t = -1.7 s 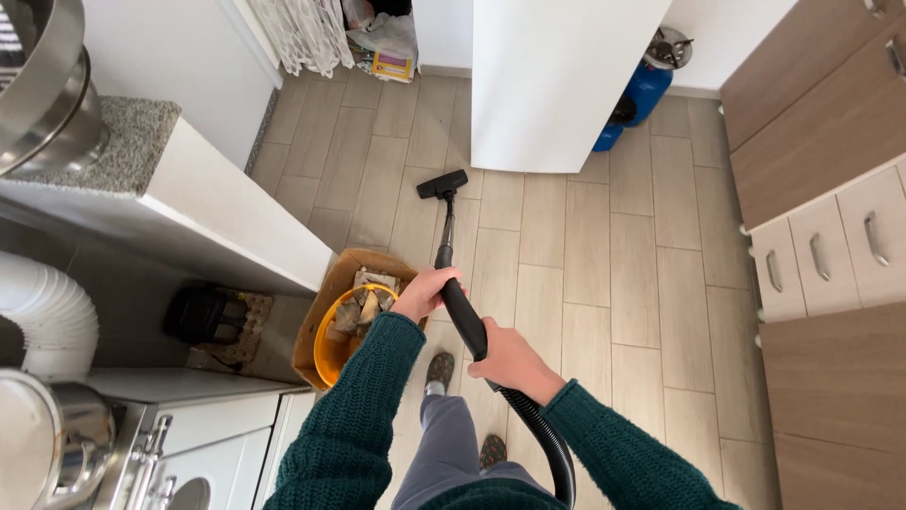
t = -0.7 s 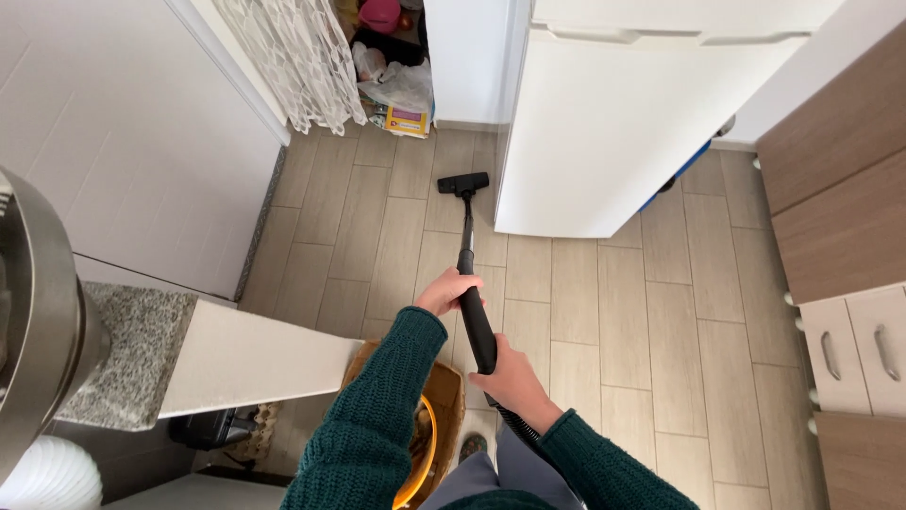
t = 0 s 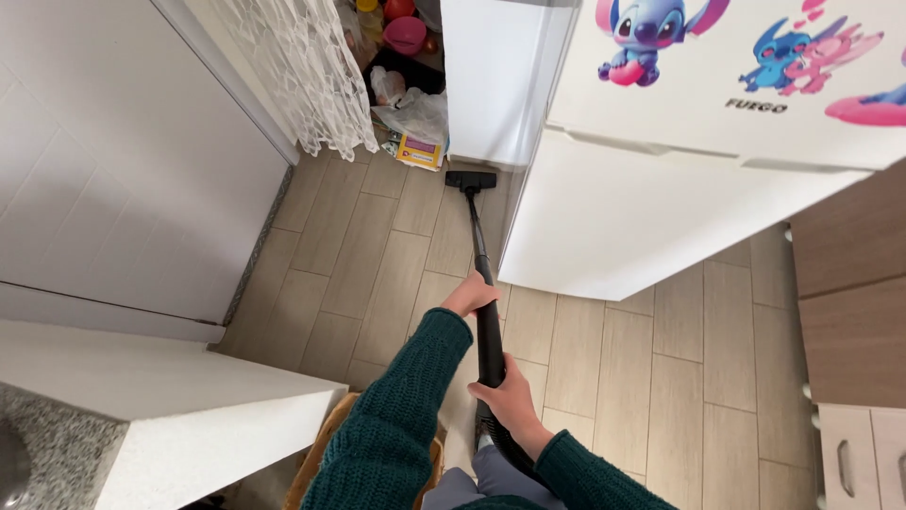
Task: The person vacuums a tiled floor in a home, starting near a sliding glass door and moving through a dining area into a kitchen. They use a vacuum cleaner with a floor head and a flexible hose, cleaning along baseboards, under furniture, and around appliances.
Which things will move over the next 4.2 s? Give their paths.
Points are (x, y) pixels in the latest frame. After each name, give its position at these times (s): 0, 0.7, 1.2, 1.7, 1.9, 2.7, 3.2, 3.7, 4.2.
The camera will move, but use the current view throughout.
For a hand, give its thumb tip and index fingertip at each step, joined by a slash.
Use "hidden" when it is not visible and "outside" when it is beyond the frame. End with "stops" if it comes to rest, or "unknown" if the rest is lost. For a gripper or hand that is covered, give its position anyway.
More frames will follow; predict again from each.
vacuum cleaner with black wand and floor head: (483, 266) (492, 229) (492, 254) (520, 306) (516, 324) (412, 231) (333, 153) (319, 112) (310, 119)
left hand: (495, 295)/(488, 288) (504, 262)/(493, 254) (503, 287)/(494, 279) (562, 337)/(549, 335) (567, 357)/(557, 354) (448, 241)/(441, 243) (363, 166)/(355, 169) (285, 106)/(295, 119) (217, 89)/(225, 97)
right hand: (470, 387)/(484, 364) (465, 337)/(480, 325) (456, 363)/(475, 350) (573, 469)/(571, 424) (612, 496)/(602, 449) (485, 324)/(477, 297) (377, 232)/(380, 216) (331, 149)/(348, 151) (346, 157)/(349, 150)

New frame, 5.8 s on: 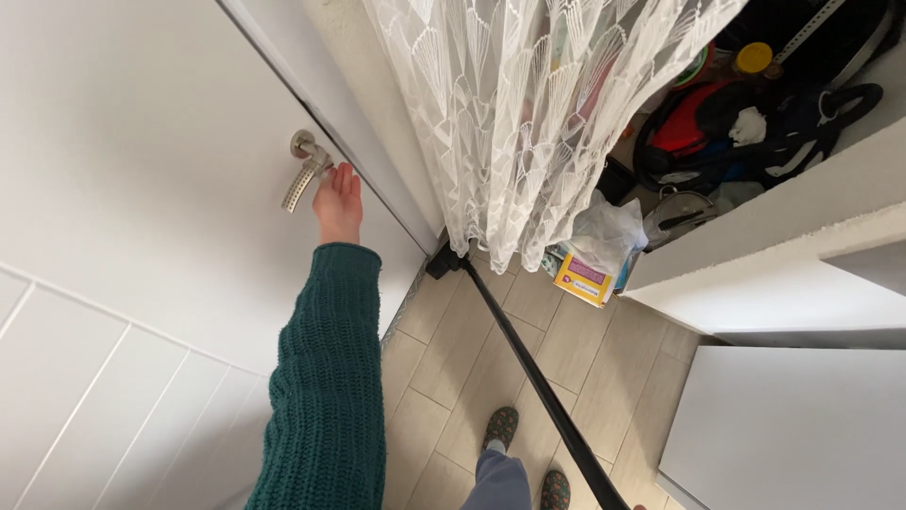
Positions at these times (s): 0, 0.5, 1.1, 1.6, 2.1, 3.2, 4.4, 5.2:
vacuum cleaner with black wand and floor head: hidden hidden (556, 422) (573, 466) outside outside outside outside
left hand: (327, 174)/(332, 169) (321, 166)/(328, 167) (401, 233)/(400, 236) (586, 457)/(590, 480) outside outside outside outside

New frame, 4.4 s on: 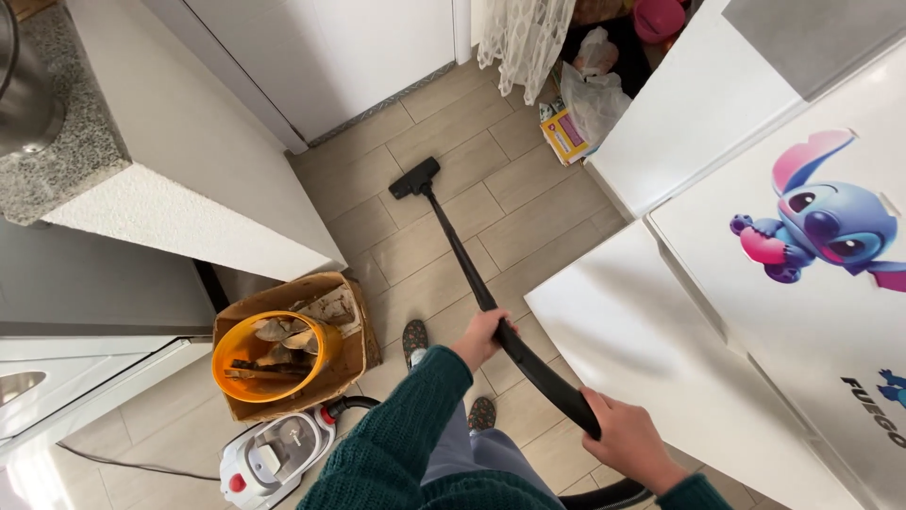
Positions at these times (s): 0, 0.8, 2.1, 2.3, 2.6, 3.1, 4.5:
vacuum cleaner with black wand and floor head: (481, 293) (393, 271) (368, 287) (385, 311) (392, 349) (358, 458) outside
left hand: (508, 313)/(503, 315) (416, 282)/(414, 285) (396, 297)/(384, 298) (415, 326)/(405, 326) (427, 372)/(410, 366) (388, 489)/(373, 481) outside
right hand: (589, 431)/(583, 391) (489, 371)/(479, 339) (413, 382)/(418, 352) (439, 412)/(442, 380) (449, 461)/(451, 426) outside outside

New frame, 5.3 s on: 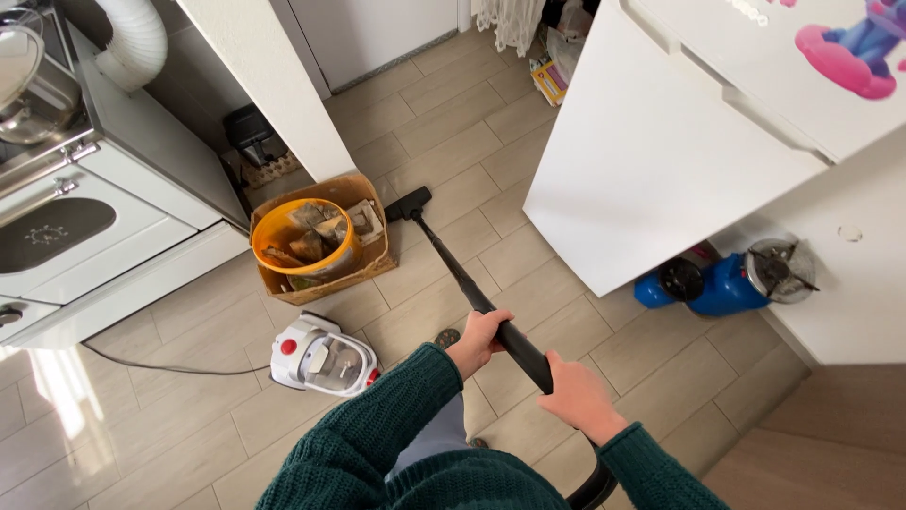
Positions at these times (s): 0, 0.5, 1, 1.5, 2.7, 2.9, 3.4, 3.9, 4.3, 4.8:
vacuum cleaner with black wand and floor head: (474, 295) (438, 189) (406, 132) (364, 92) (403, 156) (424, 192) (479, 283) (527, 356) (530, 375) (489, 390)
left hand: (512, 314)/(494, 314) (470, 203)/(455, 208) (432, 139)/(423, 150) (388, 103)/(383, 121) (426, 171)/(415, 175) (453, 212)/(437, 211) (510, 309)/(489, 297) (556, 393)/(536, 372) (558, 427)/(520, 387) (495, 443)/(469, 404)
right hand: (546, 396)/(548, 372) (501, 269)/(502, 253) (456, 189)/(462, 170) (397, 143)/(403, 129) (451, 230)/(454, 218) (472, 277)/(478, 259) (517, 404)/(524, 390) outside/(555, 493) outside outside

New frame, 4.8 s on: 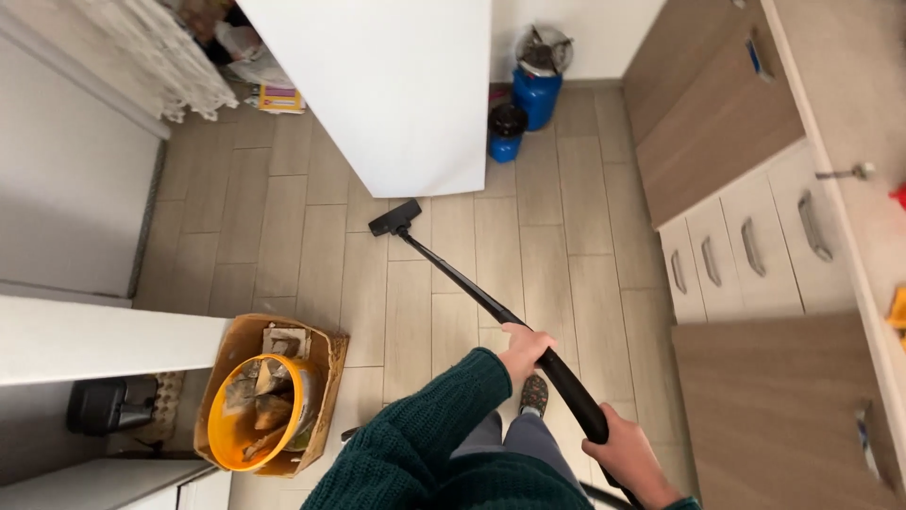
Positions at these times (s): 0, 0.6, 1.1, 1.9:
vacuum cleaner with black wand and floor head: (501, 313) (503, 363) (512, 398) (513, 413)
left hand: (543, 335)/(502, 338) (548, 408)/(499, 375) (562, 464)/(509, 418) (556, 472)/(507, 418)
right hand: (588, 444)/(594, 428) outside outside outside

